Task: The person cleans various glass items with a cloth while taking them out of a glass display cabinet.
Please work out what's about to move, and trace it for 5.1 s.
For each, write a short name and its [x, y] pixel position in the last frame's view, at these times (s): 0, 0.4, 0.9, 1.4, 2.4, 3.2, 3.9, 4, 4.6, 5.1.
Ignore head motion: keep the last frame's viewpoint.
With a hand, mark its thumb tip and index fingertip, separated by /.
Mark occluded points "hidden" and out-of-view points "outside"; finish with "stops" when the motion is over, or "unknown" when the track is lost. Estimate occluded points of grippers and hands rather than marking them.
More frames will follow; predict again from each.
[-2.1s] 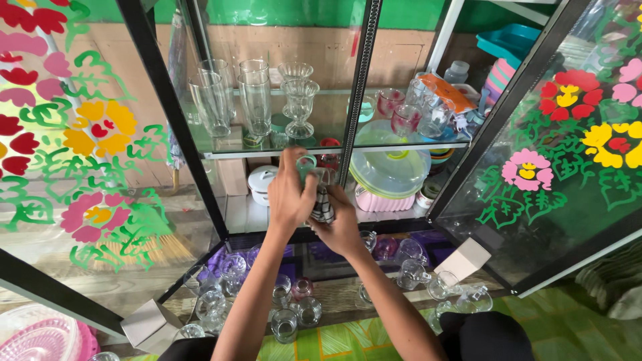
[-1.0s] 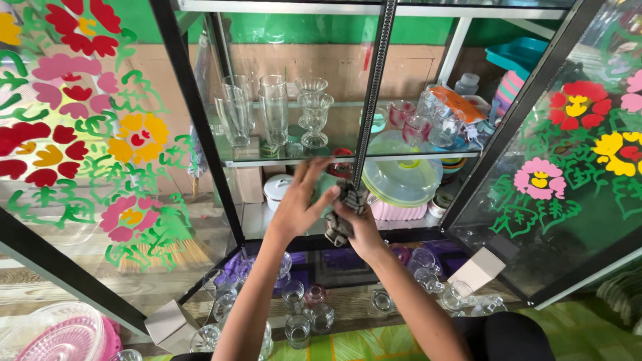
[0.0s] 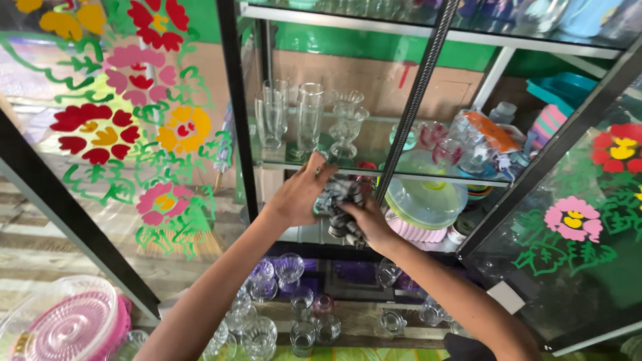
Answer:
glass cup with mint-green base and handle: [324, 200] [307, 189] [322, 183] [325, 177] [330, 173] [355, 170] [360, 177] [361, 182] [376, 171] [389, 168]
black and white checked cloth: [346, 210] [326, 195] [343, 190] [343, 183] [347, 191] [372, 183] [379, 194] [381, 194] [406, 183] [420, 171]
left hand: [321, 216]/[334, 168] [299, 198]/[320, 161] [306, 181]/[333, 150] [320, 190]/[326, 151] [326, 182]/[340, 144] [352, 184]/[370, 146] [361, 157]/[370, 157] [362, 156]/[377, 173] [387, 177]/[389, 153] [392, 155]/[397, 156]
right hand: [340, 202]/[336, 191] [342, 210]/[321, 192] [342, 181]/[337, 173] [346, 199]/[331, 184] [344, 193]/[333, 176] [362, 194]/[364, 165] [367, 217]/[371, 190] [377, 211]/[372, 191] [389, 198]/[401, 177] [419, 171]/[430, 156]

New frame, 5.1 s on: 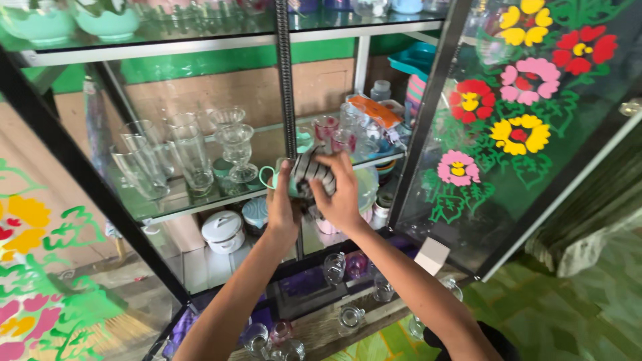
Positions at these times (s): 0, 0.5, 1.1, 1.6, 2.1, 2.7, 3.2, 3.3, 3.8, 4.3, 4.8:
glass cup with mint-green base and handle: [288, 178] [304, 190] [363, 211] [379, 223] [379, 221] [385, 224] [373, 224] [374, 228] [370, 223] [368, 221] [383, 222]
black and white checked cloth: [313, 176] [333, 189] [389, 208] [411, 214] [399, 216] [409, 213] [396, 217] [398, 221] [392, 222] [394, 221] [407, 222]
left hand: [285, 166]/[292, 163] [309, 179]/[301, 180] [362, 209]/[357, 194] [388, 236]/[371, 208] [381, 216]/[371, 200] [369, 220]/[375, 208] [383, 230]/[363, 206] [388, 237]/[370, 211] [381, 223]/[366, 205] [382, 228]/[363, 207] [379, 228]/[348, 198]
right hand: [312, 177]/[317, 159] [336, 184]/[338, 170] [398, 202]/[389, 195] [414, 204]/[409, 196] [401, 210]/[398, 204] [407, 209]/[411, 197] [391, 212]/[391, 197] [393, 210]/[391, 200] [389, 215]/[391, 202] [397, 218]/[396, 206] [413, 212]/[397, 205]

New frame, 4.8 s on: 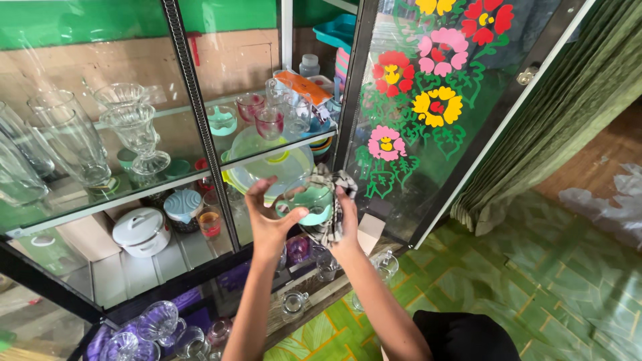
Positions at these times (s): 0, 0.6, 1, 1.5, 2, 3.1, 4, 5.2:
glass cup with mint-green base and handle: [309, 204] [299, 204] [314, 206] [310, 205] [323, 200] [300, 210] [291, 198] [277, 229]
black and white checked cloth: [334, 202] [333, 193] [346, 197] [346, 203] [348, 196] [322, 206] [322, 212] [302, 230]
left hand: [303, 211]/[269, 181] [319, 213]/[292, 183] [300, 209]/[310, 188] [329, 210]/[310, 187] [327, 213]/[312, 179] [314, 234]/[302, 180] [294, 192]/[291, 174] [256, 218]/[269, 214]
right hand: [339, 190]/[324, 184] [330, 196]/[336, 177] [356, 179]/[345, 170] [341, 191]/[342, 188] [362, 184]/[335, 176] [326, 211]/[325, 194] [321, 213]/[323, 197] [307, 232]/[313, 217]

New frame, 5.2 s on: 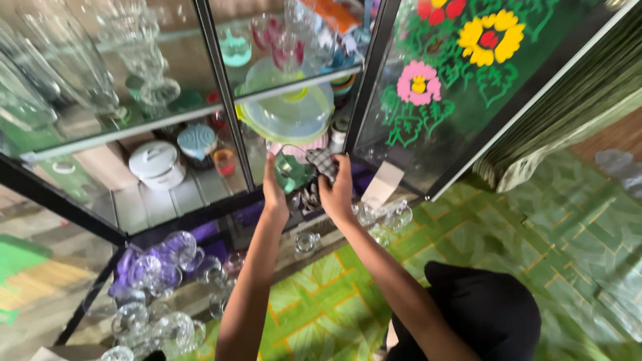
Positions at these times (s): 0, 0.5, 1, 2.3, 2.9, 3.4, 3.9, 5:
glass cup with mint-green base and handle: [292, 169] [280, 203] [284, 224] [280, 101] [259, 73] [252, 70] stops
black and white checked cloth: [319, 172] [301, 215] [301, 230] [270, 234] stops
left hand: [270, 157]/[284, 153] [262, 193]/[280, 196] [269, 211]/[286, 217] [286, 138]/[256, 100] [267, 110]/[237, 75] [260, 110]/[230, 74] [259, 109]/[226, 71] [255, 112]/[230, 76]
right hand: [323, 175]/[331, 159] [309, 215]/[304, 188] [301, 236]/[306, 212] [274, 120]/[297, 79] [256, 96]/[278, 61] [246, 90]/[269, 57] stops

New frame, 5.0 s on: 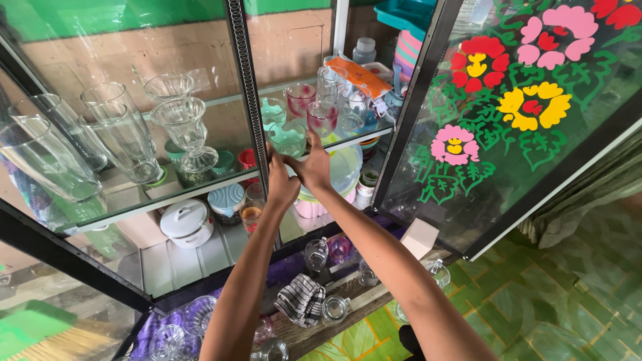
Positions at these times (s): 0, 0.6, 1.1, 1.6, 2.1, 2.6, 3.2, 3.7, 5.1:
left hand: [290, 178]/[267, 145] [299, 182]/[274, 147] [303, 179]/[271, 144] [301, 178]/[269, 141] [301, 179]/[268, 145] [281, 191]/[269, 147] [224, 229]/[187, 184] [225, 223]/[191, 179] [220, 217]/[191, 165]
right hand: [282, 157]/[307, 132] [284, 154]/[309, 127] [285, 153]/[307, 137] [289, 150]/[304, 132] [292, 157]/[301, 131] [305, 166]/[312, 135] [239, 212]/[236, 177] [216, 197]/[212, 172] [208, 186]/[204, 164]

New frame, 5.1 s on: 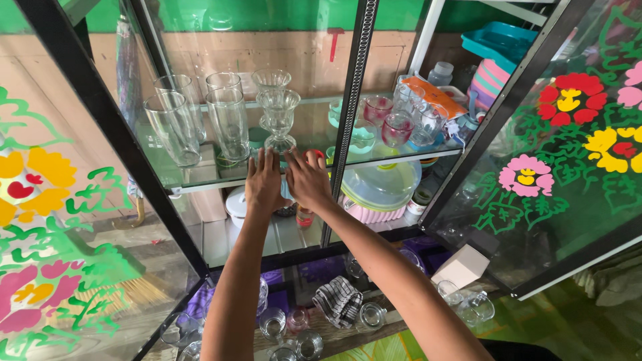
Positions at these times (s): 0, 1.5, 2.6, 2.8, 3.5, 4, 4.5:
footed clear dessert glass: [279, 119] [270, 104] stops
tall clear glass: [230, 123] [230, 123] [230, 123] [226, 120] [226, 116] [225, 112] [225, 106]
left hand: [288, 201]/[275, 151] [278, 195]/[266, 137] [239, 174]/[216, 150] [233, 168]/[213, 145] [235, 160]/[214, 137] [238, 160]/[225, 140] [234, 149]/[214, 128]
right hand: [287, 172]/[288, 152] [281, 160]/[279, 135] [245, 172]/[244, 151] [246, 170]/[246, 144] [246, 166]/[244, 139] [246, 160]/[242, 134] [244, 157]/[243, 129]

